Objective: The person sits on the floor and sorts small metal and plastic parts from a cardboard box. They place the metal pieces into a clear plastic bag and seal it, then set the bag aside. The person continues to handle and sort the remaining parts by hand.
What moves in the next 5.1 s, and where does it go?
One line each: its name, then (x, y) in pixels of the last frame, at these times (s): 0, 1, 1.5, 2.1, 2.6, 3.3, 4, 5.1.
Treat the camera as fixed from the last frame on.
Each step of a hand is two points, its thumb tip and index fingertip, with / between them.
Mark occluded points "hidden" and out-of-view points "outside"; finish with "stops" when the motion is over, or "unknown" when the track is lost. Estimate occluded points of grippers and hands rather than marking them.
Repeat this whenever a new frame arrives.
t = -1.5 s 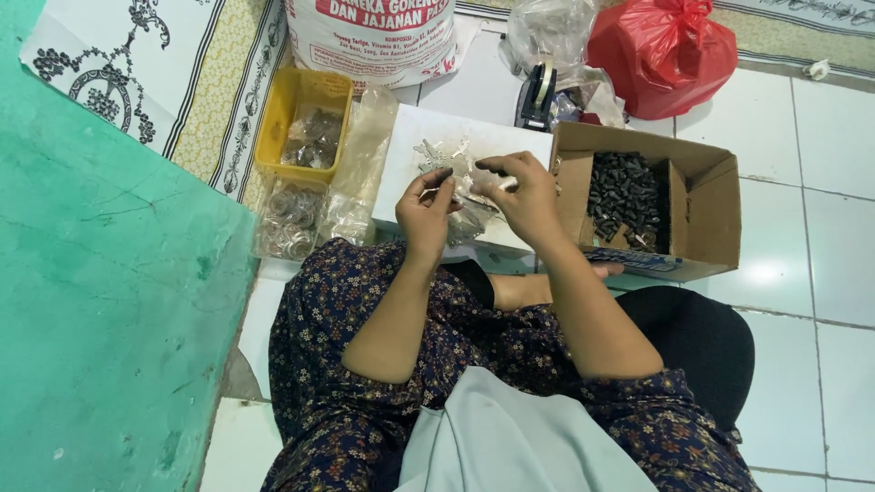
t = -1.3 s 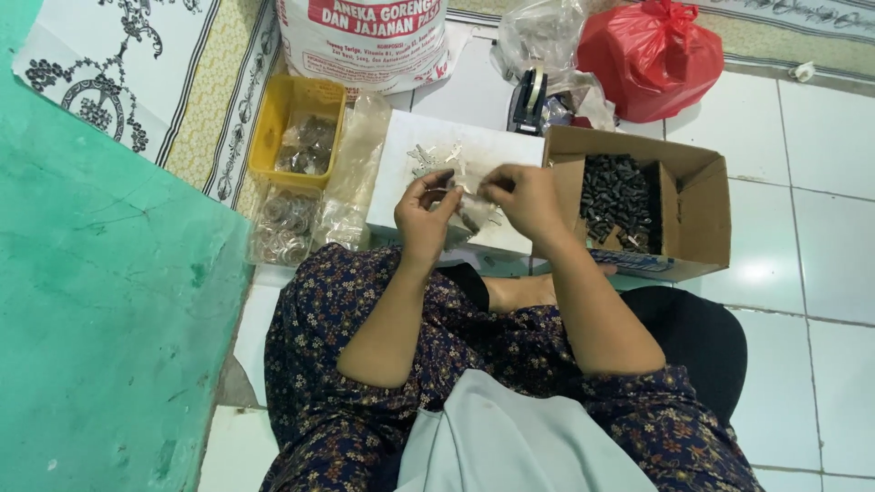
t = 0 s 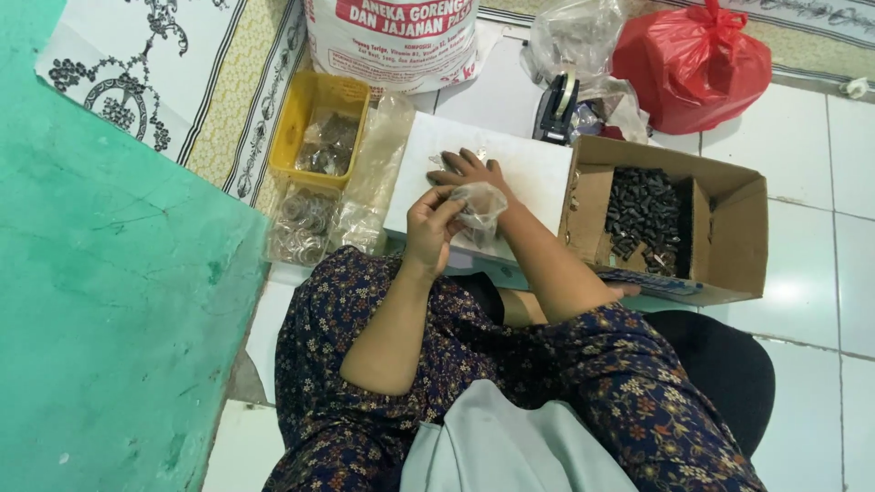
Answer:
clear plastic bag: (476, 216) (492, 209) (486, 208) (491, 219) (488, 221) (469, 208) (488, 208) (481, 214)
bunch of flat metal pieces: (462, 164) (490, 167) (504, 168) (531, 157) (505, 193) hidden hidden hidden
bunch of flat metal pieces: hidden hidden hidden (523, 210) (523, 210) (523, 210) (526, 200) (524, 191)
left hand: (464, 199)/(463, 192) (475, 194)/(471, 182) (474, 196)/(468, 187) (491, 168)/(484, 167) (491, 171)/(485, 175) (448, 169)/(444, 166) (487, 182)/(478, 174) (472, 175)/(473, 179)
right hand: (451, 198)/(429, 176) (489, 200)/(496, 184) (512, 178)/(511, 162) (552, 172)/(541, 142) (533, 202)/(530, 186) (523, 209)/(523, 172) (509, 216)/(517, 203) (534, 192)/(529, 178)

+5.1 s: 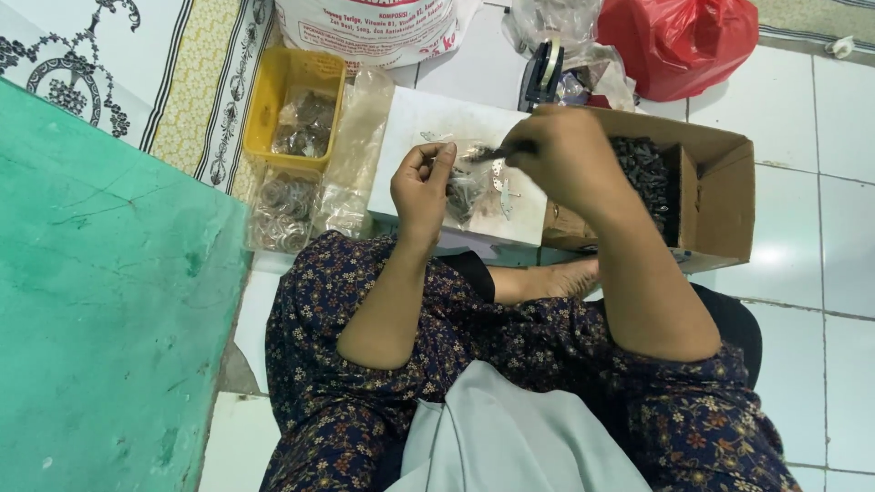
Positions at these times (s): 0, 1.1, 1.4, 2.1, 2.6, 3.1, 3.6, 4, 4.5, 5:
clear plastic bag: (462, 189) (431, 165) (436, 167) (441, 173) (440, 174) (429, 174) (440, 173) (441, 174) (433, 184) (415, 175)
bunch of flat metal pieces: (502, 191) (463, 184) (462, 176) (470, 174) (500, 176) (499, 165) (490, 155) (503, 144) (435, 133) hidden
left hand: (452, 148)/(453, 153) (404, 132)/(403, 135) (402, 131)/(404, 136) (424, 140)/(425, 143) (423, 140)/(425, 142) (405, 138)/(407, 141) (424, 140)/(424, 144) (425, 140)/(425, 145) (415, 138)/(419, 145) (386, 132)/(391, 141)
right hand: (516, 163)/(510, 148) (467, 195)/(463, 182) (467, 191)/(467, 167) (469, 188)/(468, 180) (493, 205)/(506, 180) (498, 172)/(508, 162) (490, 171)/(503, 161) (508, 160)/(510, 149) (436, 143)/(444, 127) (450, 91)/(451, 79)

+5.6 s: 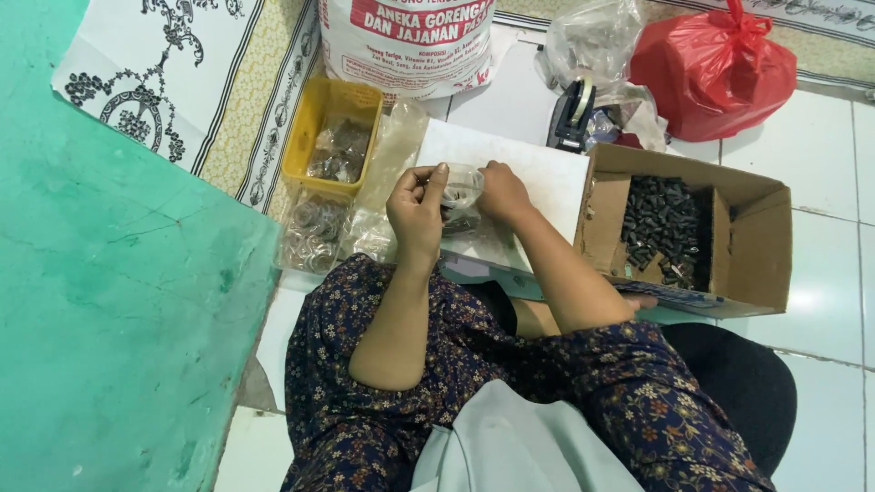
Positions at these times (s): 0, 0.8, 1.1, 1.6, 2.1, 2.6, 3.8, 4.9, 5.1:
clear plastic bag: (461, 198) (470, 221) (487, 218) (503, 208) (497, 205) (519, 197) (502, 216) (500, 231) (501, 232)
left hand: (442, 167)/(444, 177) (455, 177)/(456, 186) (479, 188)/(481, 191) (477, 185)/(490, 161) (482, 265)/(468, 182) (521, 249)/(494, 242) (480, 176)/(497, 170) (476, 192)/(488, 187) (491, 189)/(489, 194)
right hand: (470, 190)/(477, 186) (483, 194)/(486, 182) (497, 180)/(503, 174) (543, 172)/(530, 180) (530, 207)/(543, 186) (543, 159)/(570, 119) (539, 153)/(530, 146) (528, 197)/(522, 189) (525, 197)/(519, 199)

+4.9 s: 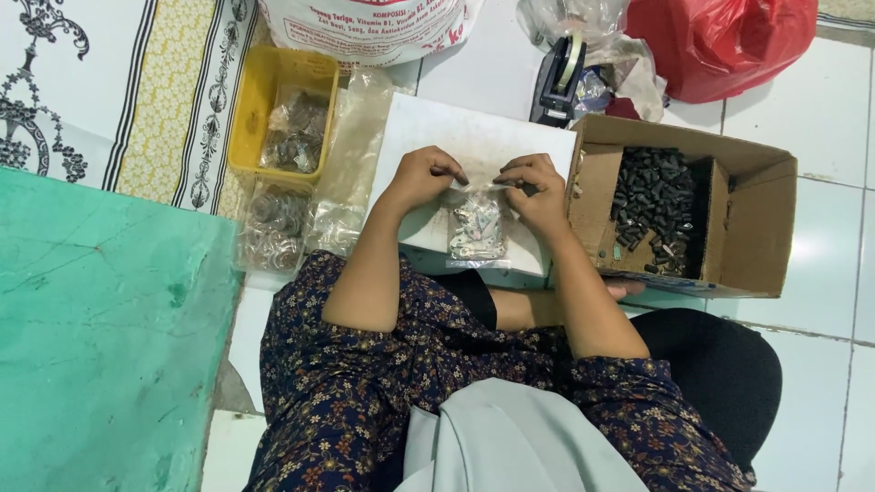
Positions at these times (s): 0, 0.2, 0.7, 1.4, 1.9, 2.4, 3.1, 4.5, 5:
left hand: (450, 181)/(463, 174) (465, 180)/(464, 183) (466, 208)/(466, 183) (469, 209)/(467, 188) (469, 210)/(468, 189) (469, 210)/(467, 189) (469, 211)/(467, 188) (483, 198)/(473, 189) (481, 193)/(475, 186)
right hand: (507, 185)/(500, 178) (504, 186)/(497, 189) (491, 198)/(500, 193) (563, 99)/(588, 101) (567, 99)/(600, 92) (574, 128)/(584, 119) (581, 122)/(582, 122) (486, 210)/(492, 213) (482, 211)/(496, 212)

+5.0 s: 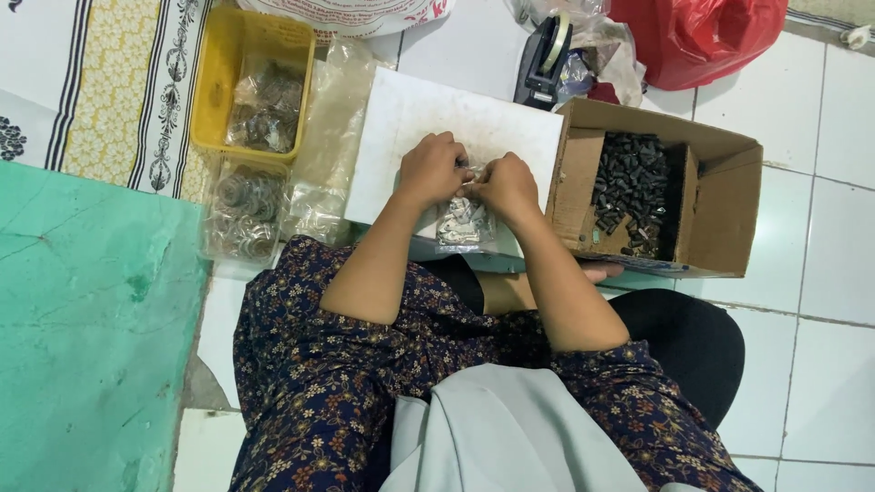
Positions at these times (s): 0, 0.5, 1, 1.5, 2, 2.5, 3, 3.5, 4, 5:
clear plastic bag: (463, 215) (470, 196) (482, 182) (486, 192) (482, 193) (488, 190) (432, 152) (258, 73) (249, 71) (268, 81)
left hand: (468, 174)/(462, 167) (474, 149)/(469, 142) (460, 167)/(473, 155) (468, 183)/(446, 171) (482, 202)/(441, 157) (493, 205)/(474, 172) (428, 160)/(411, 136) (248, 83)/(209, 89) (263, 113)/(252, 80) (452, 147)/(457, 114)
right hand: (469, 193)/(483, 194) (468, 209)/(494, 189) (500, 197)/(507, 180) (501, 192)/(521, 169) (500, 194)/(521, 177) (494, 194)/(507, 171) (450, 177)/(459, 144) (284, 88)/(297, 61) (286, 98)/(282, 91) (467, 160)/(461, 123)

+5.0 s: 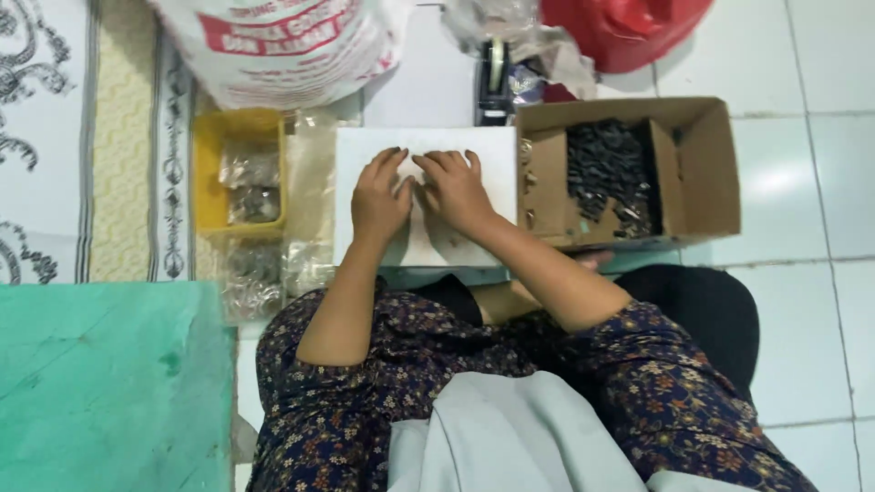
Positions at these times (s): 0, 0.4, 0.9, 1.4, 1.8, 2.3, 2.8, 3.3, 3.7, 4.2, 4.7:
small black plastic part: hidden hidden hidden hidden hidden (600, 162) (606, 164) (598, 163) (603, 162) (616, 157) (588, 175)
left hand: (410, 181)/(405, 152) (529, 229)/(538, 210) (509, 221)/(514, 197) (595, 185)/(602, 166) (584, 168)/(594, 158) (597, 161)/(582, 145) (617, 169)/(599, 162) (597, 167)/(598, 157) (603, 165)/(596, 158) (609, 163)/(593, 153) (591, 184)/(580, 170)
right hand: (429, 188)/(414, 158) (547, 214)/(542, 194) (615, 170)/(624, 148) (615, 168)/(619, 154) (604, 174)/(600, 161) (603, 164)/(604, 155) (610, 156)/(607, 155) (607, 157)/(606, 155) (612, 158)/(610, 158) (631, 146)/(633, 141) (602, 169)/(603, 165)

